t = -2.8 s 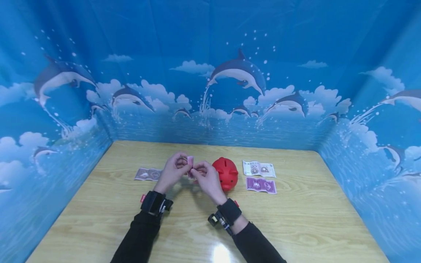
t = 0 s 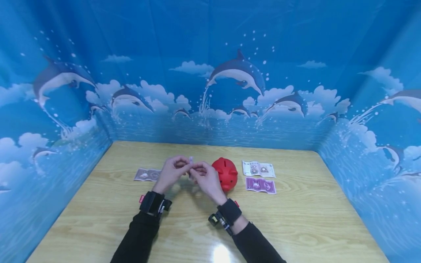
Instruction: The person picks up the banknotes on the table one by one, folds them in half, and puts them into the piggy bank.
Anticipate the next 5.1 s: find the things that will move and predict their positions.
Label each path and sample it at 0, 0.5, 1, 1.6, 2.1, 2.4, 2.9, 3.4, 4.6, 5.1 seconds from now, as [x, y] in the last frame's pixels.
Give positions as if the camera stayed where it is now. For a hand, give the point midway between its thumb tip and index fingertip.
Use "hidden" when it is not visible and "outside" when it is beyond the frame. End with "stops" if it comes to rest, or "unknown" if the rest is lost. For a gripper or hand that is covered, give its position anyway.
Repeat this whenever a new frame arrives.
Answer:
pink and white banknote: [191, 165] [193, 169] [200, 164] [205, 160] [206, 157] [210, 155] [220, 153] [226, 151] [229, 153] [228, 155]
left hand: [191, 165] [193, 165] [194, 168] [200, 169] [201, 164] [206, 164] [214, 161] [220, 159] [224, 163] [223, 164]
right hand: [190, 169] [194, 166] [200, 162] [204, 159] [203, 156] [207, 155] [217, 152] [222, 150] [225, 152] [225, 155]

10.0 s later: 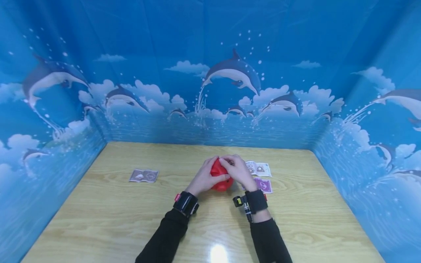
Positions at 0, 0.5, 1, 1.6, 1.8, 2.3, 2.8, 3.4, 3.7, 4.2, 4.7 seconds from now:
left hand: [223, 165] [223, 166] [223, 165] [222, 165] [222, 165] [223, 165] [222, 165] [214, 167] [208, 170] [190, 174] [174, 171]
right hand: [219, 159] [219, 160] [219, 161] [220, 162] [220, 163] [220, 164] [222, 161] [214, 161] [209, 162] [196, 169] [187, 181]

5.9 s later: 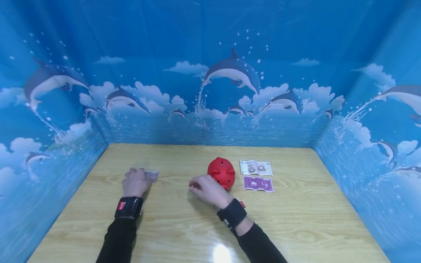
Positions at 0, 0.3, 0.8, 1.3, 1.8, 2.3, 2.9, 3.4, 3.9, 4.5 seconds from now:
small gray-purple banknote: [147, 176] [148, 175] [148, 176] [146, 173] [149, 170] [155, 168] [168, 164] [181, 165] [191, 167] [195, 170]
left hand: [146, 178] [146, 178] [145, 179] [144, 173] [147, 169] [153, 167] [167, 163] [180, 165] [188, 168] [190, 167]
right hand: [188, 189] [188, 190] [188, 190] [188, 189] [188, 189] [188, 188] [188, 180] [191, 168] [193, 166] [196, 167]

